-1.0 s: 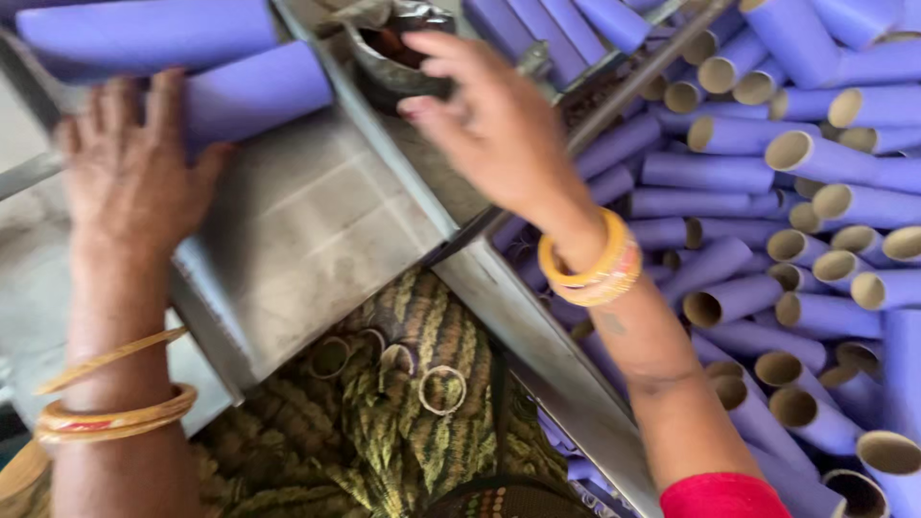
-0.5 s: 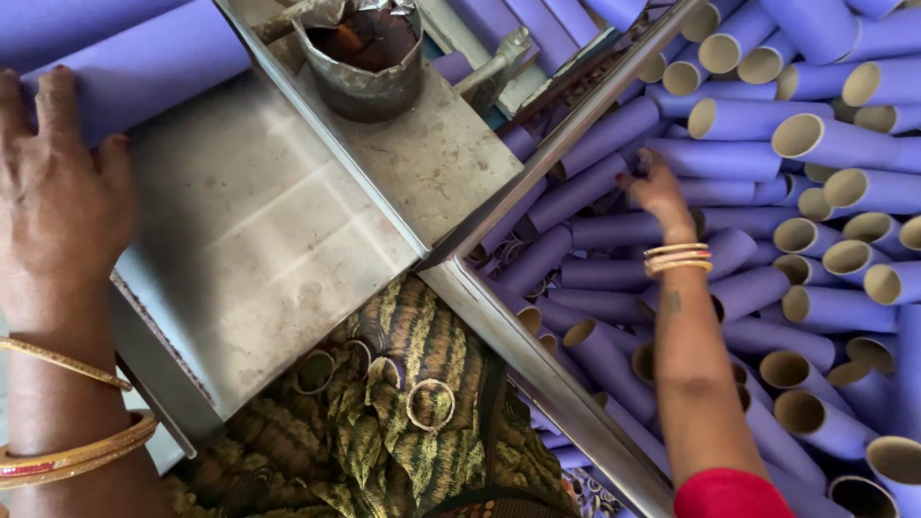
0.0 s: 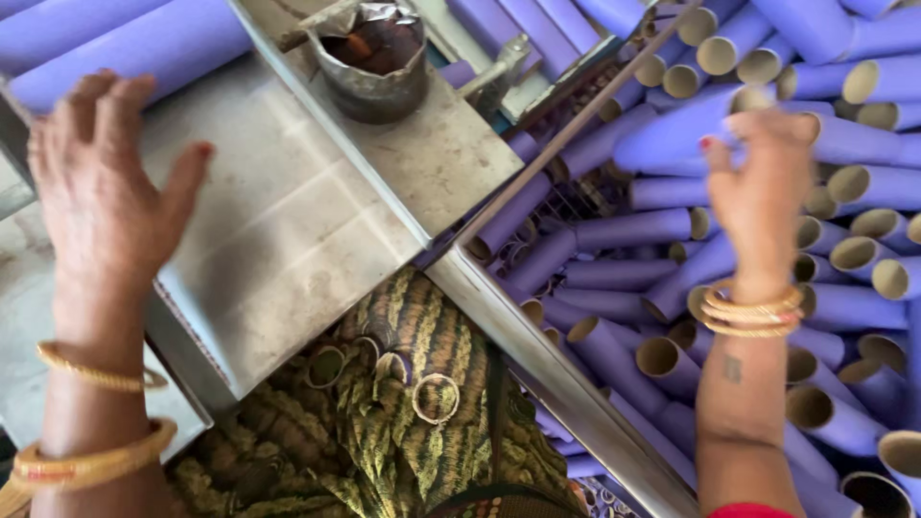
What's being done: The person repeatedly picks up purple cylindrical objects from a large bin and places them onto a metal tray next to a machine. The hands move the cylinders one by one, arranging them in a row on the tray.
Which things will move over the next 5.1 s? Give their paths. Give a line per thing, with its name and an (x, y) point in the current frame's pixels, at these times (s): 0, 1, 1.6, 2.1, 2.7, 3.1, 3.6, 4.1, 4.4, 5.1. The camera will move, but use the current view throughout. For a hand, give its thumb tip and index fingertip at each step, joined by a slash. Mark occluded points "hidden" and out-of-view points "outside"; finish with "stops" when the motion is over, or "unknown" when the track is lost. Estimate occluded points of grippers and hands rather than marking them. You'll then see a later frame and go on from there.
purple cardboard tube: (688, 129) (161, 107) (104, 62) (73, 11) (73, 11) (73, 11) hidden hidden hidden hidden
purple cardboard tube: hidden hidden hidden (617, 111) (163, 81) outside stops
purple cardboard tube: hidden hidden (674, 156) outside (658, 87) (528, 233) (205, 100) (260, 31) stops
purple cardboard tube: hidden hidden hidden hidden hidden (731, 181) (731, 181) (662, 190) (605, 220) (352, 153)
left hand: (202, 150)/(141, 88) (157, 168)/(113, 98) (213, 169)/(154, 98) (473, 293)/(430, 158) (164, 150)/(101, 55) (432, 301)/(430, 175) (152, 177)/(96, 96) (230, 166)/(172, 96) (488, 316)/(465, 162) (327, 234)/(291, 127)
right hand: (708, 153)/(731, 141) (735, 208)/(776, 175) (702, 178)/(709, 166) (727, 140)/(745, 147) (709, 135)/(716, 118) (539, 232)/(546, 207) (648, 213)/(669, 192) (688, 169)/(687, 147) (724, 219)/(731, 213) (615, 249)/(629, 209)

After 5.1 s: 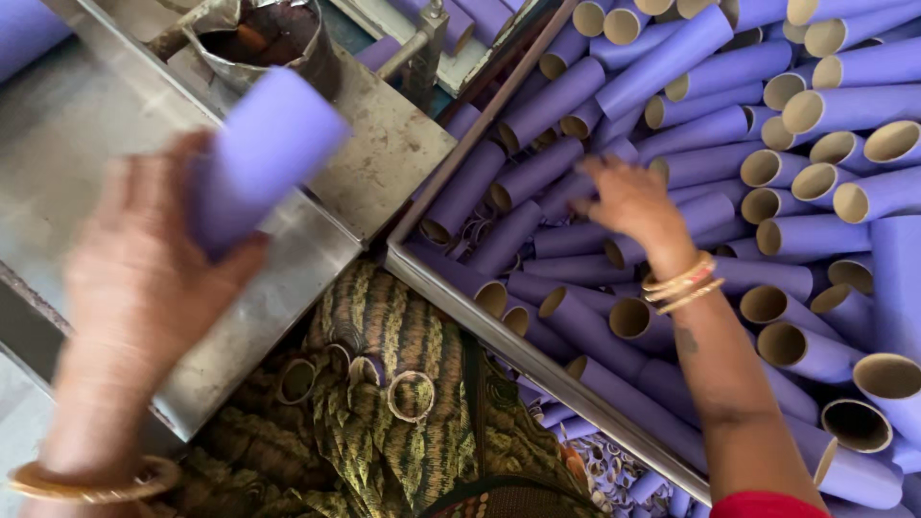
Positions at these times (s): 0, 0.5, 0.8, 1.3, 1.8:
purple cardboard tube: (263, 155) (45, 119) (8, 61) stops
purple cardboard tube: hidden (684, 184) (625, 160) (614, 183) (621, 173)
left hand: (258, 246)/(189, 138) (33, 232)/(2, 219) (55, 224)/(14, 227) (102, 181)/(25, 129) (67, 164)/outside
right hand: (575, 210)/(583, 167) (717, 155)/(713, 145) (683, 155)/(674, 140) (650, 158)/(643, 146) (649, 142)/(636, 123)

